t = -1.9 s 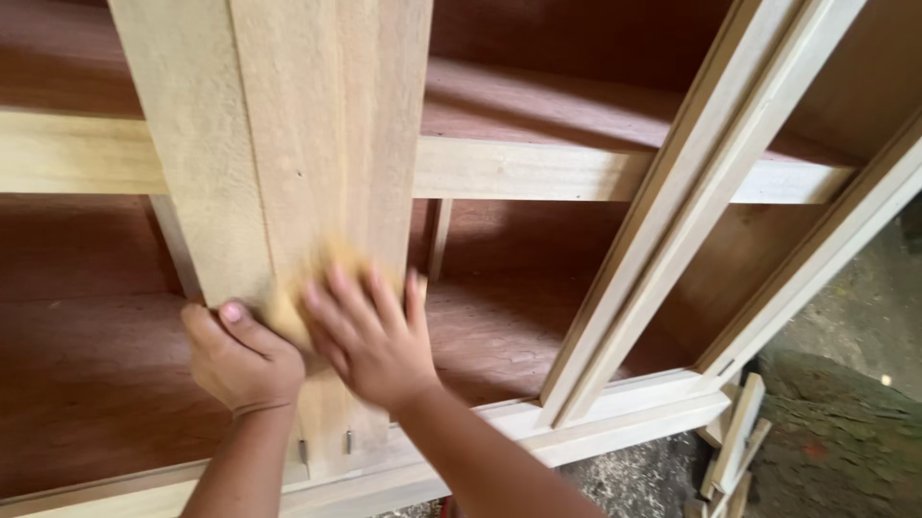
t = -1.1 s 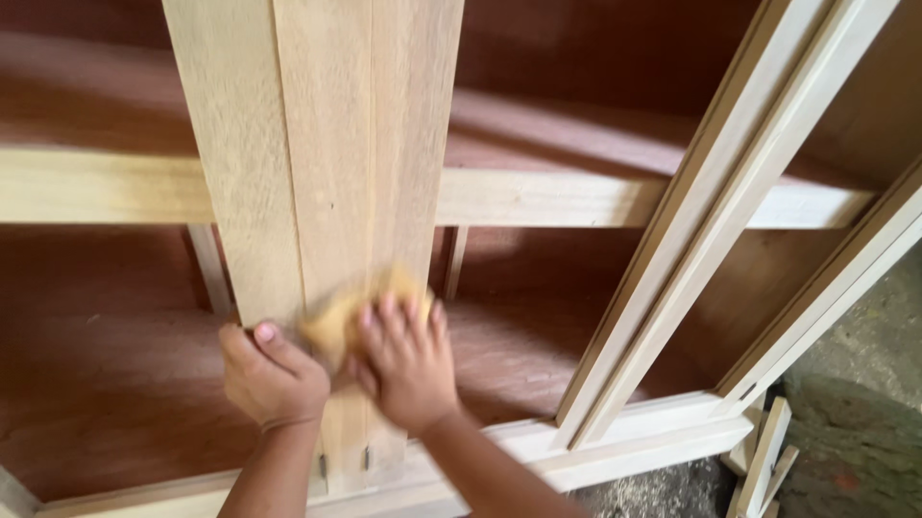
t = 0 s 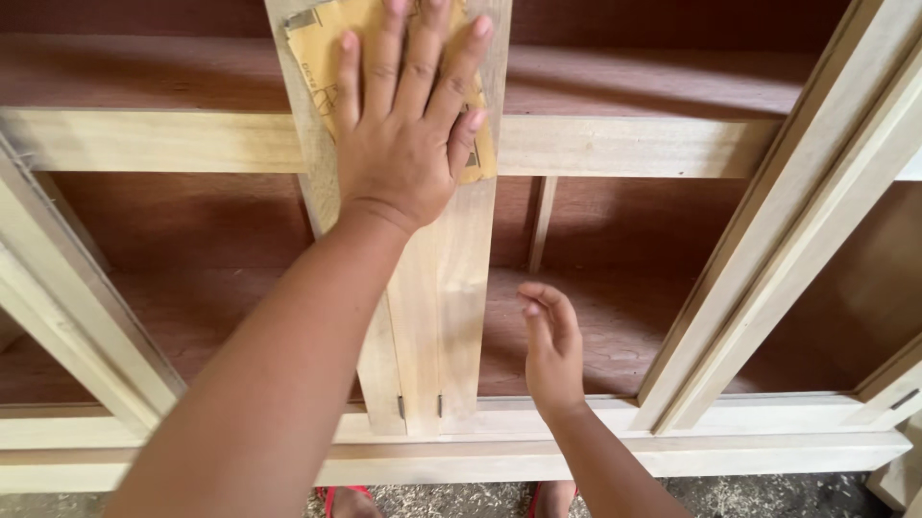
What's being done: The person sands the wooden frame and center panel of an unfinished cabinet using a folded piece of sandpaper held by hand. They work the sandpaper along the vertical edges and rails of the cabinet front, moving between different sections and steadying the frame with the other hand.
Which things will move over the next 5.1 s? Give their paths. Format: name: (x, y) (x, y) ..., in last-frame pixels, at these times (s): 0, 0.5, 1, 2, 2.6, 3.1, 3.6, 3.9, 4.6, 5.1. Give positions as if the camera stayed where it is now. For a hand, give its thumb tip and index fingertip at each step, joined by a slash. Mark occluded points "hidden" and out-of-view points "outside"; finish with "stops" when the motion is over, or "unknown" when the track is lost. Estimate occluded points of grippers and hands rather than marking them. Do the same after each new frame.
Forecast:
folded yellow sandpaper: (392, 89) (407, 379) (422, 258) (424, 260) (418, 277) (427, 378) (435, 368) (419, 226) (442, 278) (446, 253)
left hand: (471, 111)/(465, 33) (431, 396)/(475, 362) (472, 280)/(468, 216) (470, 310)/(474, 268) (474, 324)/(474, 297) (446, 414)/(471, 380) (461, 413)/(485, 381) (461, 298)/(482, 253) (467, 345)/(478, 281) (467, 325)/(483, 253)
right hand: (531, 309)/(525, 292) (525, 325)/(486, 319) (555, 337)/(519, 331) (571, 354)/(534, 349) (547, 375)/(519, 371) (579, 384)/(559, 377) (554, 394)/(543, 384) (544, 374)/(534, 364) (534, 346)/(508, 339) (554, 362)/(533, 352)

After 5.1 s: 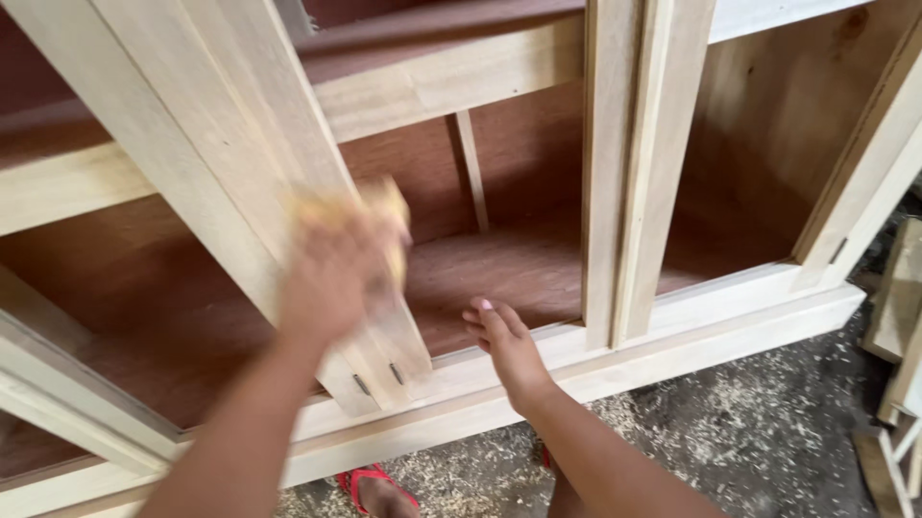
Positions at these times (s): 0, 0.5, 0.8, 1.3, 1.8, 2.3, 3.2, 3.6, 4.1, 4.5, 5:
folded yellow sandpaper: (353, 230) (370, 315) (380, 352) (493, 378) (480, 370) (480, 368) (539, 353) (530, 322) (597, 114) (593, 297) (593, 274)
left hand: (394, 290)/(390, 221) (414, 352)/(414, 314) (413, 377)/(423, 353) (508, 361)/(491, 344) (525, 377)/(500, 335) (507, 347)/(494, 322) (557, 353)/(539, 351) (511, 306)/(526, 306) (583, 103)/(568, 130) (577, 274)/(573, 276) (575, 252)/(565, 251)
right hand: (487, 302)/(475, 300) (550, 313)/(540, 306) (588, 322)/(583, 309) (593, 197)/(626, 130) (572, 193)/(604, 132) (578, 190)/(611, 126) (597, 170)/(617, 116) (597, 174)/(609, 126) (648, 114)/(677, 68) (641, 58)/outside (636, 57)/outside

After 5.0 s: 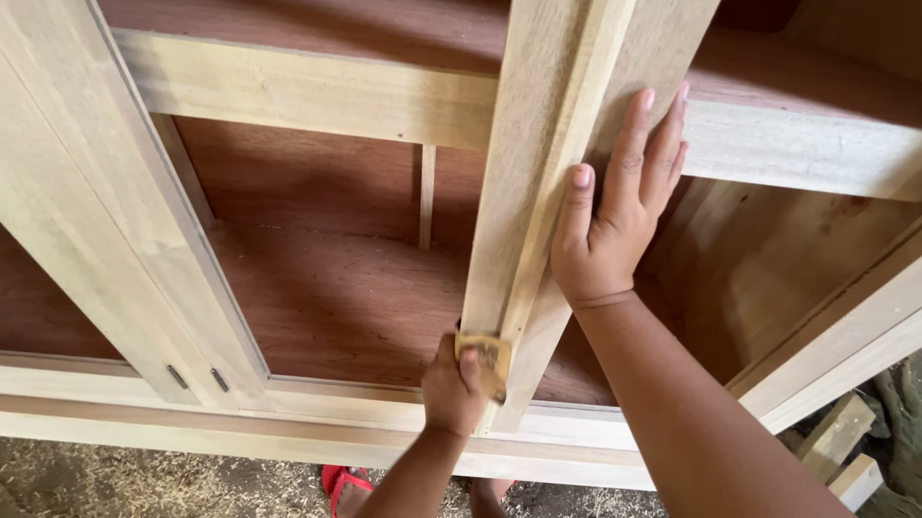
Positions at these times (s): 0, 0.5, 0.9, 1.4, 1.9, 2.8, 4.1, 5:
folded yellow sandpaper: (484, 364) (491, 349) (551, 95) (491, 294) outside (545, 112) (634, 12) outside
left hand: (471, 335)/(470, 324) (531, 353)/(536, 313) (596, 118)/(586, 29) (405, 147)/(382, 59) (392, 58)/(385, 56) (391, 75)/(385, 81) (387, 73)/(392, 62) (397, 66)/(392, 62)
right hand: (583, 162)/(647, 104) (654, 202)/(651, 113) (689, 258)/(689, 181) (460, 309)/(481, 253) outside (537, 83)/(632, 7) outside outside

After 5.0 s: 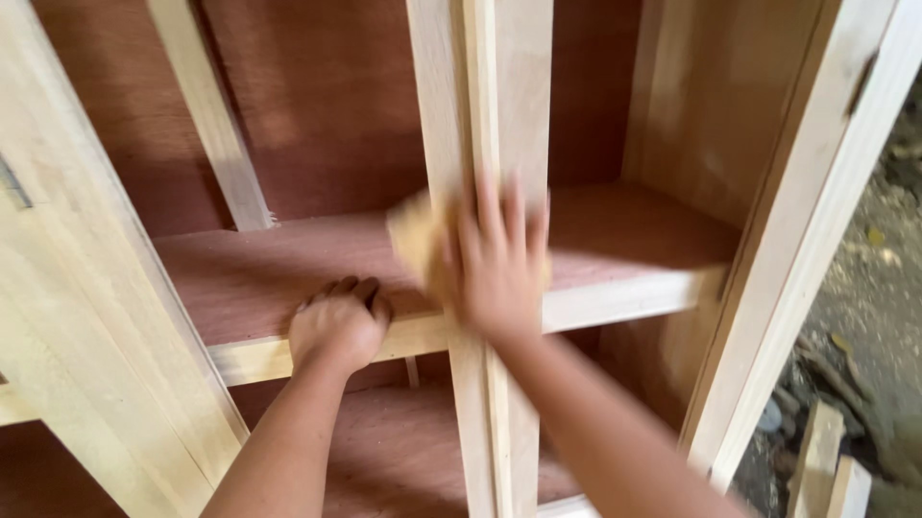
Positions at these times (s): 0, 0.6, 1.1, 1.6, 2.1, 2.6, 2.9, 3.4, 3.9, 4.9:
folded yellow sandpaper: (458, 252) (474, 355) (467, 242) (482, 447) (502, 333) (503, 411) (504, 430) (460, 328) (486, 306) (75, 217)
left hand: (378, 295)/(372, 285) (380, 286)/(362, 318) (373, 280)/(356, 311) (428, 422)/(411, 402) (448, 444)/(477, 436) (447, 452)/(471, 439) (446, 451)/(467, 440) (438, 423)/(468, 417) (457, 322)/(450, 318) (42, 196)/outside
right hand: (449, 245)/(468, 197) (451, 369)/(469, 319) (437, 250)/(465, 194) (472, 445)/(503, 408) (523, 325)/(514, 322) (526, 395)/(508, 398) (522, 416)/(514, 398) (446, 332)/(458, 287) (477, 296)/(487, 257) (126, 103)/(212, 94)

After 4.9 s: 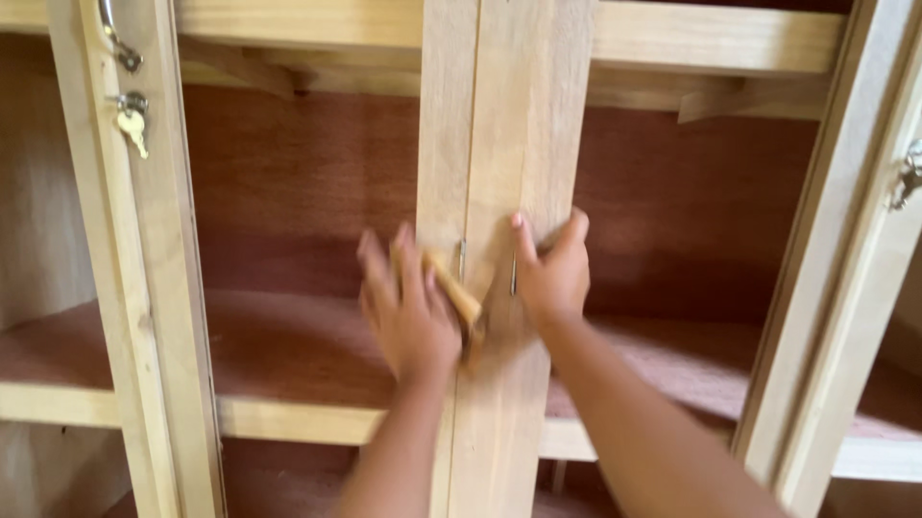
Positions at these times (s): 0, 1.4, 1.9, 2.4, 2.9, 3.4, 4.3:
folded yellow sandpaper: (447, 291) (455, 285) outside (441, 178) outside (431, 231) (436, 321)
left hand: (430, 271)/(403, 233) (466, 273)/(433, 253) outside (488, 210)/(486, 150) outside (458, 214)/(461, 160) (440, 287)/(428, 245)
right hand: (513, 219)/(555, 218) (529, 225)/(581, 183) (496, 100)/(534, 41) (498, 91)/(553, 35) (500, 99)/(551, 39) (513, 155)/(532, 100) (518, 143)/(536, 89)

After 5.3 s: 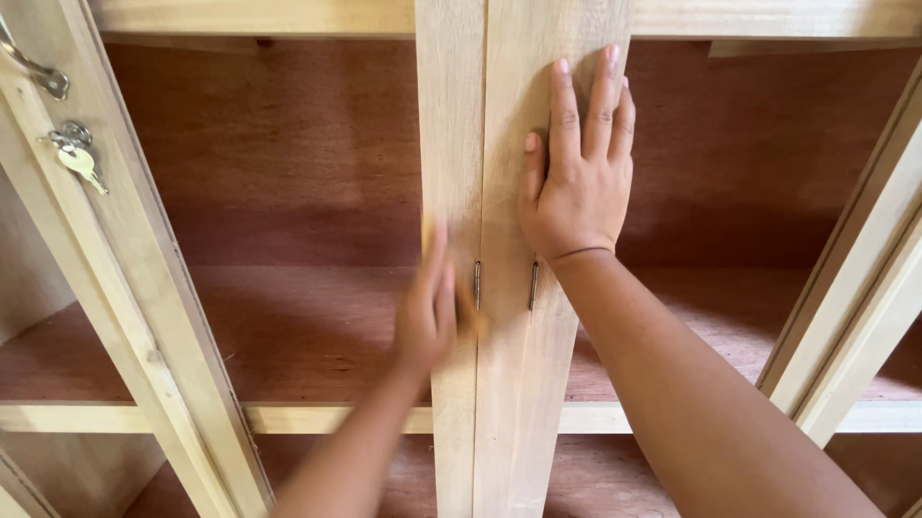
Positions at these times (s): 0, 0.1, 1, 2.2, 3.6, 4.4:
folded yellow sandpaper: (452, 288) (454, 335) (451, 202) (454, 371) (494, 290) (498, 294)
left hand: (447, 263)/(444, 216) (450, 319)/(444, 274) (447, 185)/(433, 139) (516, 386)/(513, 337) (549, 323)/(512, 257) (559, 342)/(512, 265)
right hand: (538, 132)/(562, 64) (538, 134)/(560, 63) (538, 135)/(562, 69) (540, 136)/(558, 72) (541, 145)/(558, 78) (575, 247)/(540, 254)

